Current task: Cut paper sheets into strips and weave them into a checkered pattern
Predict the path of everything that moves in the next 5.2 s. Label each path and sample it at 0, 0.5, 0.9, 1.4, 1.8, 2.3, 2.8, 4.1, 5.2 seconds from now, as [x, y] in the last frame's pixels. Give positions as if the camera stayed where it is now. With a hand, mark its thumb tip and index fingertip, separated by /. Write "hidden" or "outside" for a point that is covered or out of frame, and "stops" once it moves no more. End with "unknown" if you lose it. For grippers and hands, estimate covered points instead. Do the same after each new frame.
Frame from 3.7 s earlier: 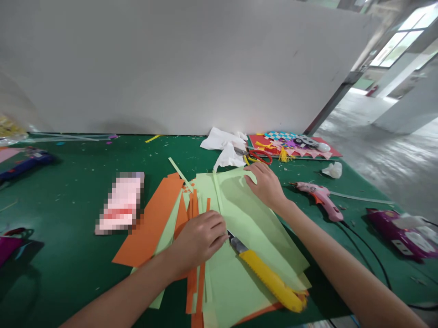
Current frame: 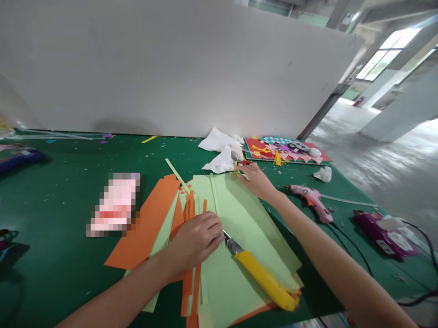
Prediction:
yellow utility knife: [259, 272] [256, 267] [254, 267] [253, 267] [254, 267] [256, 268] [256, 265] [257, 255] [256, 253]
light green paper strip: [215, 197] [215, 197] [217, 200] [218, 203] [218, 203] [218, 203] [218, 204] [218, 204] [215, 206]
right hand: [242, 174]/[236, 167] [250, 272]/[241, 249] [253, 270]/[242, 251] [254, 270]/[242, 250] [254, 268]/[243, 249] [254, 270]/[243, 250] [257, 269]/[244, 251] [260, 263]/[246, 244] [256, 255]/[245, 240]

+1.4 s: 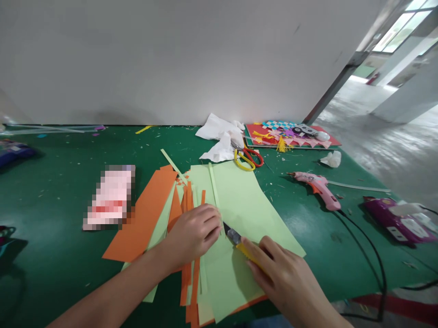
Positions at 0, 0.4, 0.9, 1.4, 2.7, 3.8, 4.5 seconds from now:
yellow utility knife: [253, 258] [253, 257] [255, 258] [255, 256] [257, 246] [256, 243] [257, 241]
left hand: [220, 226]/[223, 228] [221, 226]/[224, 228] [220, 226]/[225, 225] [221, 229]/[221, 229] [225, 234]/[219, 230] [224, 231]/[217, 230] [225, 228]/[224, 226]
right hand: [253, 260]/[241, 241] [253, 259]/[242, 240] [254, 260]/[242, 241] [256, 259]/[243, 241] [260, 253]/[246, 235] [256, 246]/[244, 230] [258, 245]/[246, 229]

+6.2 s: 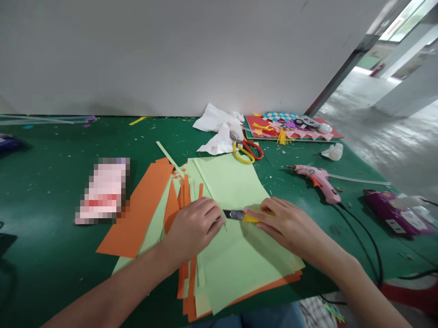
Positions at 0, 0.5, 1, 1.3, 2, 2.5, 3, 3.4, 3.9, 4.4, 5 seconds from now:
yellow utility knife: [256, 219] [256, 218] [256, 218] [255, 218] [253, 216] [248, 211] [248, 213] [253, 223] [254, 223] [253, 223] [251, 220]
light green paper strip: [208, 188] [209, 188] [209, 188] [208, 187] [208, 187] [209, 186] [210, 188] [217, 195] stops
left hand: [224, 220]/[220, 221] [227, 221]/[219, 219] [227, 221]/[222, 215] [226, 220]/[221, 210] [225, 220]/[219, 210] [224, 220]/[218, 210] [226, 222]/[220, 211] [228, 226]/[222, 217] [231, 235]/[223, 216] [232, 236]/[221, 204] [232, 236]/[221, 204]
right hand: [259, 223]/[245, 211] [260, 224]/[246, 211] [259, 222]/[245, 211] [259, 222]/[245, 211] [257, 220]/[243, 209] [252, 215]/[239, 203] [252, 217]/[240, 204] [258, 229]/[244, 214] [258, 229]/[244, 214] [257, 229]/[244, 215] [256, 225]/[243, 211]

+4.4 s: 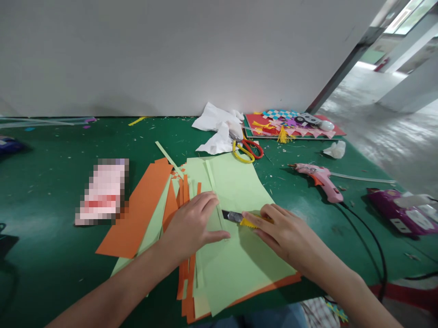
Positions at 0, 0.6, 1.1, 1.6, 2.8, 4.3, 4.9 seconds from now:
yellow utility knife: [253, 223] [251, 220] [249, 217] [250, 218] [250, 225] [247, 215] [246, 213]
light green paper strip: [216, 195] [216, 196] [215, 195] [215, 195] [218, 209] stops
left hand: [231, 237]/[220, 204] [232, 237]/[220, 204] [231, 236]/[220, 205] [231, 236]/[221, 204] [231, 239]/[224, 212] [229, 236]/[221, 199] [230, 237]/[218, 193]
right hand: [257, 230]/[243, 215] [255, 225]/[242, 212] [254, 220]/[241, 208] [254, 222]/[243, 209] [254, 230]/[242, 214] [251, 220]/[239, 206] [249, 217]/[238, 204]

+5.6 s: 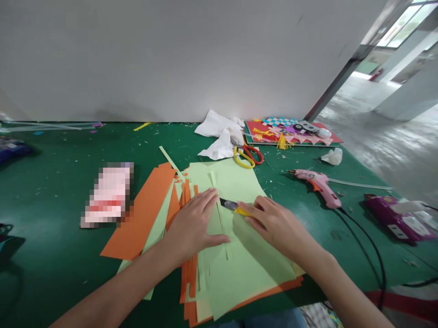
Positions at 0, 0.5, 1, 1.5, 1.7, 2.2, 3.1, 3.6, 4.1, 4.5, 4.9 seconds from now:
yellow utility knife: [246, 213] [248, 224] [249, 225] [250, 226] [250, 226] [249, 226] [246, 215] [245, 211] [245, 211] [246, 220] [245, 218]
light green paper strip: [220, 212] [221, 222] [221, 225] [222, 226] [222, 226] [223, 226] [222, 226] [222, 225] [223, 228] [228, 235] [228, 236]
left hand: [232, 240]/[220, 196] [231, 240]/[222, 205] [223, 221]/[222, 209] [225, 220]/[221, 210] [225, 220]/[221, 209] [225, 221]/[219, 197] [225, 220]/[220, 198] [224, 220]/[220, 196] [225, 223]/[220, 198] [224, 223]/[219, 201] [228, 223]/[217, 200]
right hand: [249, 217]/[239, 204] [251, 229]/[241, 214] [252, 232]/[241, 216] [252, 232]/[242, 217] [252, 232]/[242, 217] [253, 231]/[242, 216] [250, 219]/[239, 206] [248, 214]/[238, 202] [247, 215]/[237, 203] [249, 224]/[240, 210] [248, 222]/[239, 208]

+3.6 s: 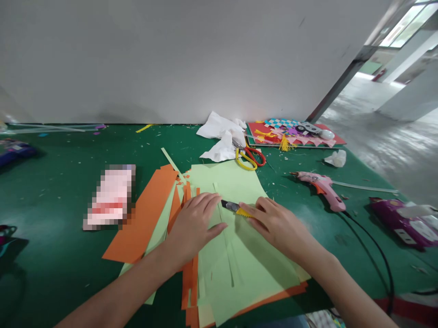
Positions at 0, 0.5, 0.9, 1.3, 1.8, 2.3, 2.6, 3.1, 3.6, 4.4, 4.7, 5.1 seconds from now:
yellow utility knife: [248, 214] [248, 214] [249, 223] [248, 221] [248, 218] [247, 226] [246, 226] [248, 228] [246, 226] stops
light green paper strip: [225, 229] [226, 232] [231, 239] stops
right hand: [251, 218]/[240, 205] [250, 219]/[240, 205] [252, 228]/[242, 213] [251, 225]/[241, 211] [251, 222]/[239, 208] [252, 229]/[240, 214] [250, 232]/[240, 216] [253, 233]/[241, 218] [250, 230]/[238, 215] stops

